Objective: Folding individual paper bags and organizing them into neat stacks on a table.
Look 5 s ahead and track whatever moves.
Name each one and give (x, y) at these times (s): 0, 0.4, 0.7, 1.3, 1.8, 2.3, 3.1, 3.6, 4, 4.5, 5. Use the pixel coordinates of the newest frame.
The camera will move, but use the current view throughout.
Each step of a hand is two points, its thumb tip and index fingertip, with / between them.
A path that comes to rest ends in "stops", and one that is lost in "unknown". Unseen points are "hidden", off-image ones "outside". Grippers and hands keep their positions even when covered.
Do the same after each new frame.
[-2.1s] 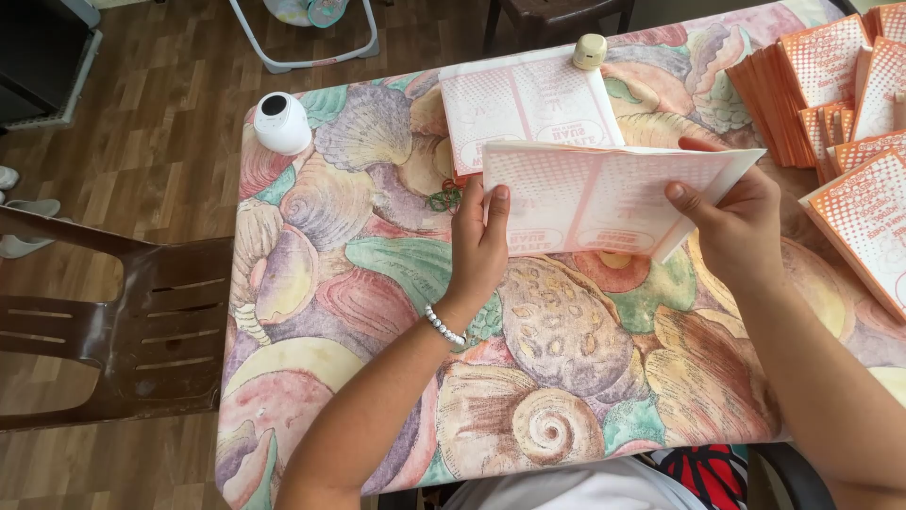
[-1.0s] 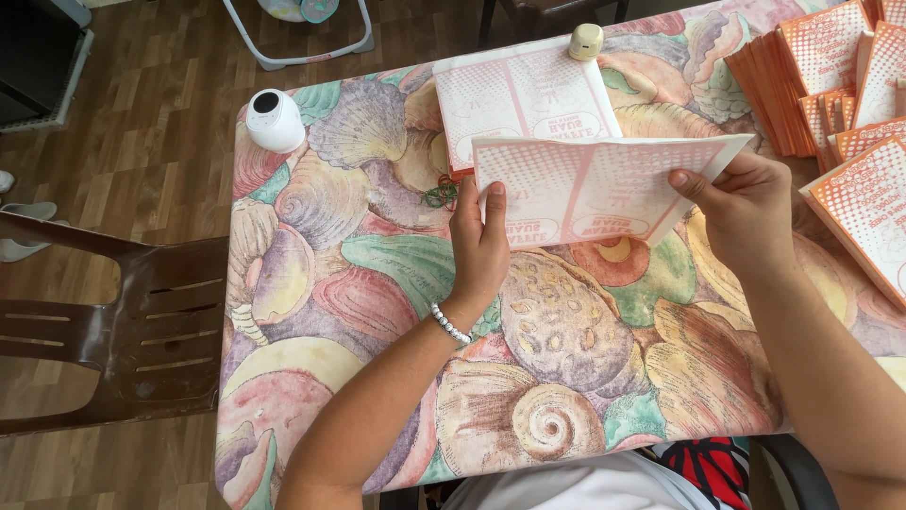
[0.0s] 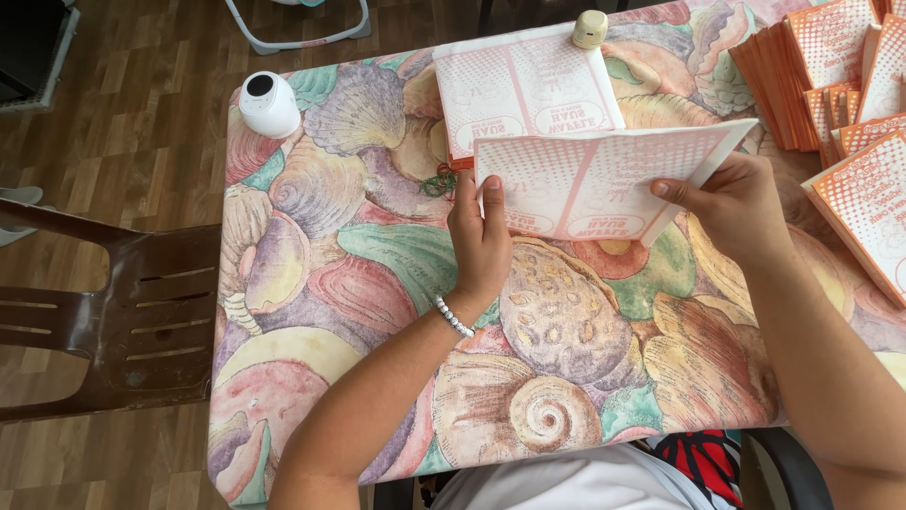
orange and white printed paper bag: (587, 184) (584, 184) (577, 198) (573, 182) (585, 190) (622, 219) (586, 231) (603, 196) (602, 187) (598, 189) (584, 183)
left hand: (491, 181)/(497, 169) (488, 184)/(492, 205) (487, 170)/(497, 171) (481, 162)/(476, 188) (492, 179)/(488, 206) (504, 193)/(519, 158) (514, 163)/(516, 133) (524, 182)/(534, 161) (527, 172)/(524, 139) (519, 159)/(529, 162) (484, 173)/(494, 170)
right hand: (658, 190)/(662, 173) (666, 187)/(667, 166) (670, 191)/(678, 178) (677, 188)/(674, 170) (693, 146)/(719, 75) (716, 127)/(731, 92) (708, 178)/(713, 100) (728, 148)/(732, 125) (725, 148)/(723, 131) (712, 134)/(715, 119) (658, 179)/(691, 109)

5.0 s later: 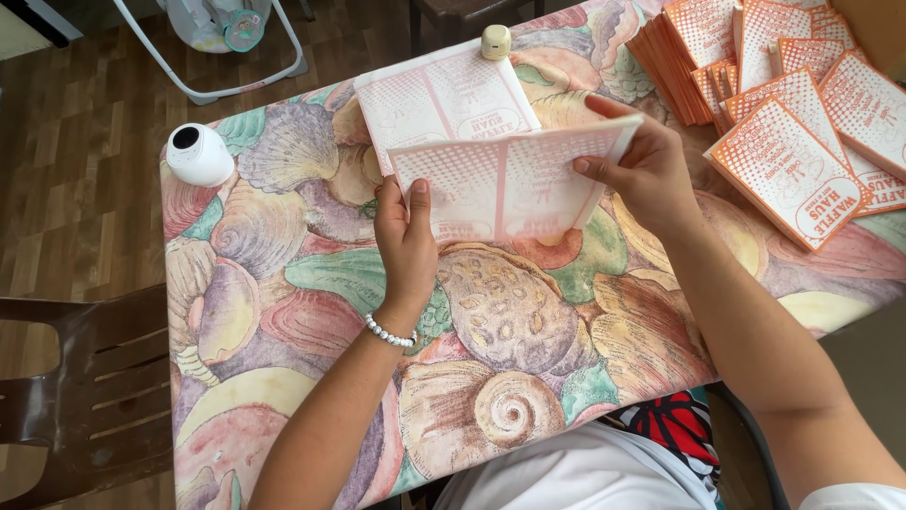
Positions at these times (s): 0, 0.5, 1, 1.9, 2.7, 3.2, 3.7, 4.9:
orange and white printed paper bag: (507, 184) (510, 180) (512, 179) (514, 183) (506, 178) (526, 217) (537, 298) (542, 305)
left hand: (413, 189)/(422, 185) (422, 186)/(430, 169) (423, 199)/(431, 192) (424, 199)/(430, 192) (428, 204)/(434, 227) (439, 238)/(446, 265) (445, 253)/(444, 238) (446, 262)/(447, 262)
right hand: (572, 170)/(588, 103) (556, 174)/(573, 123) (555, 180)/(569, 133) (553, 181)/(563, 163) (553, 146)/(601, 58) (511, 131)/(508, 138) (490, 241)/(484, 236) (512, 231)/(500, 233)

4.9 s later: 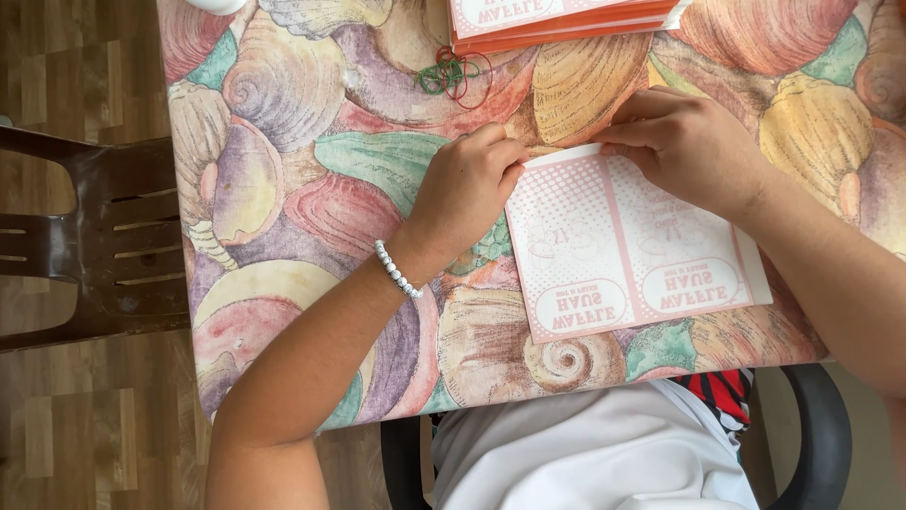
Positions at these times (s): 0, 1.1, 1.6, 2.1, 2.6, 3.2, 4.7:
left hand: (518, 165)/(520, 165) (514, 164)/(518, 167) (524, 165)/(530, 166) (528, 176)/(518, 190) (596, 193)/(609, 154) (592, 191)/(633, 143) (638, 167)/(668, 132)
right hand: (612, 137)/(596, 137) (615, 135)/(598, 139) (632, 149)/(609, 152) (645, 159)/(587, 157) (641, 159)/(625, 161) (716, 144)/(710, 154) (700, 145)/(704, 154)

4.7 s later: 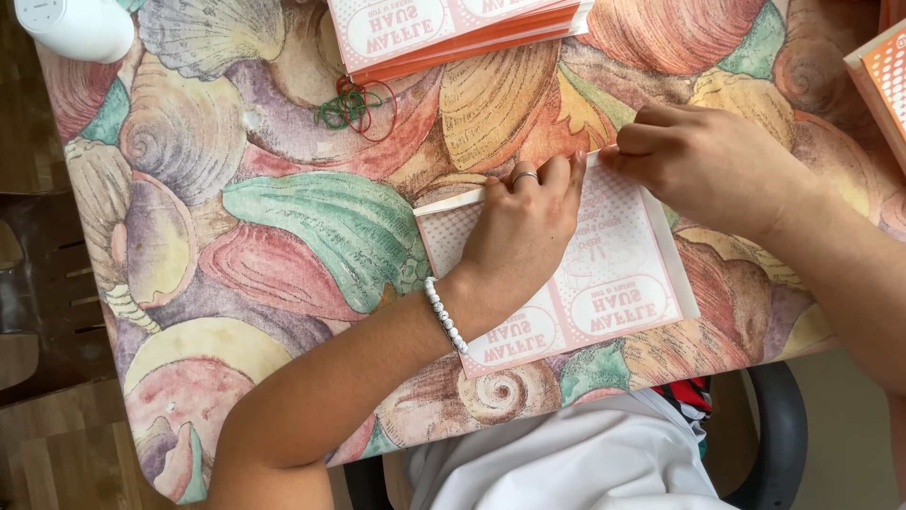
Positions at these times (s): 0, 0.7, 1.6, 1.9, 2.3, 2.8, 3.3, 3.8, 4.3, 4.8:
orange and white printed paper bag: (555, 264) (556, 264) (551, 266) (553, 268) (556, 262) (580, 225) (592, 161) (563, 218) (539, 297) (547, 292)
left hand: (555, 192)/(582, 153) (567, 187)/(592, 145) (459, 233)/(474, 194) (443, 234)/(462, 202) (575, 214)/(553, 147) (583, 170)/(574, 159) (498, 173)/(506, 140) (504, 223)/(516, 211) (445, 262)/(428, 209) (457, 273)/(440, 203)
right hand: (618, 162)/(624, 169) (624, 163)/(611, 161) (614, 171)/(605, 170) (636, 170)/(620, 172) (663, 154)/(633, 162) (808, 73)/(764, 55) (543, 112)/outside (440, 78)/(445, 98) (453, 180)/(448, 171) (455, 183)/(452, 174)

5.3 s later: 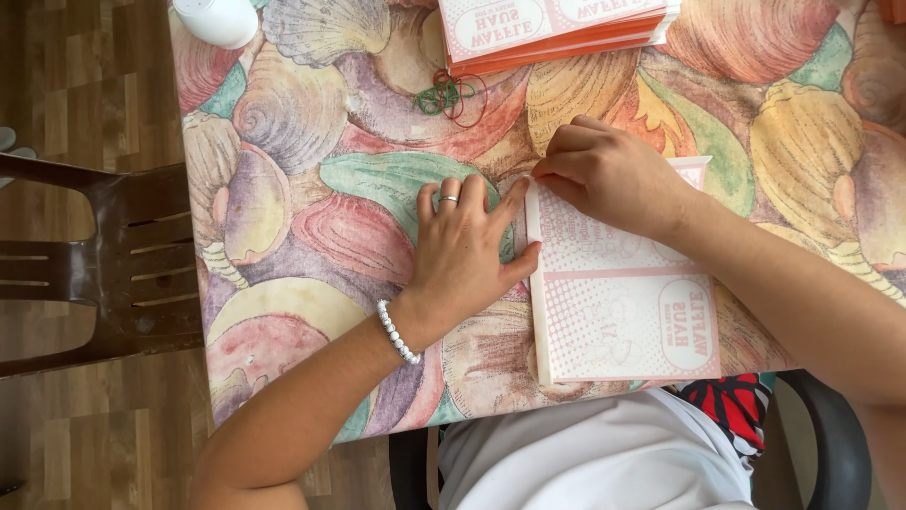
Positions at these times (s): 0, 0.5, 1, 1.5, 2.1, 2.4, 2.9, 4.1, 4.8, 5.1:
orange and white printed paper bag: (620, 272) (618, 274) (620, 278) (620, 275) (626, 277) (625, 275) (625, 276) (624, 276) (653, 212) (690, 147)
left hand: (537, 249)/(521, 183) (532, 251)/(524, 181) (532, 248)/(524, 183) (534, 246)/(547, 173) (552, 249)/(567, 174) (551, 242)/(581, 172) (559, 227)/(573, 194) (580, 208)/(610, 169) (592, 152)/(579, 146) (588, 152)/(578, 115)
right hand: (543, 181)/(545, 178) (562, 190)/(563, 191) (572, 191)/(583, 200) (578, 185)/(574, 195) (689, 182)/(661, 183) (687, 188)/(670, 183) (693, 185)/(681, 190) (669, 189)/(649, 187) (718, 188)/(687, 133) (716, 144)/(724, 114)

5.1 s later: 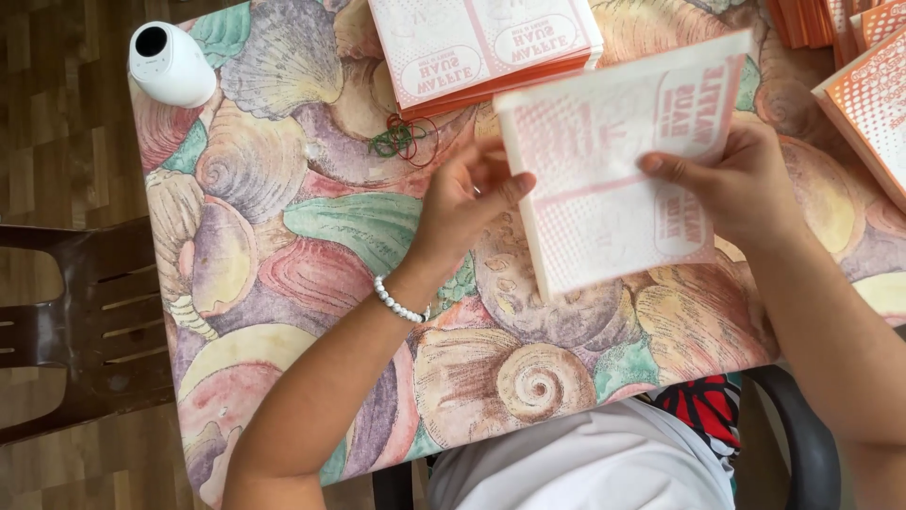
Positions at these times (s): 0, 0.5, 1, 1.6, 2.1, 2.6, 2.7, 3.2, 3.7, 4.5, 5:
orange and white printed paper bag: (623, 173) (609, 223) (583, 208) (592, 186) (590, 191) (563, 232) (551, 245) (529, 291) (560, 237) (531, 191) (535, 213)
left hand: (529, 185)/(519, 151) (505, 185)/(520, 171) (504, 160)/(494, 132) (534, 188)/(514, 129) (530, 185)/(526, 159) (531, 207)/(534, 187) (527, 211)/(533, 197) (500, 233)/(498, 228) (514, 242)/(511, 231) (482, 175)/(481, 176) (488, 172)/(479, 188)
right hand: (647, 168)/(651, 139) (666, 175)/(662, 159) (687, 206)/(655, 148) (577, 179)/(592, 135) (576, 189)/(595, 162) (616, 212)/(638, 182) (603, 248)/(613, 211) (630, 322)/(610, 255) (648, 199)/(665, 170) (485, 225)/(503, 212) (523, 220)/(542, 227)

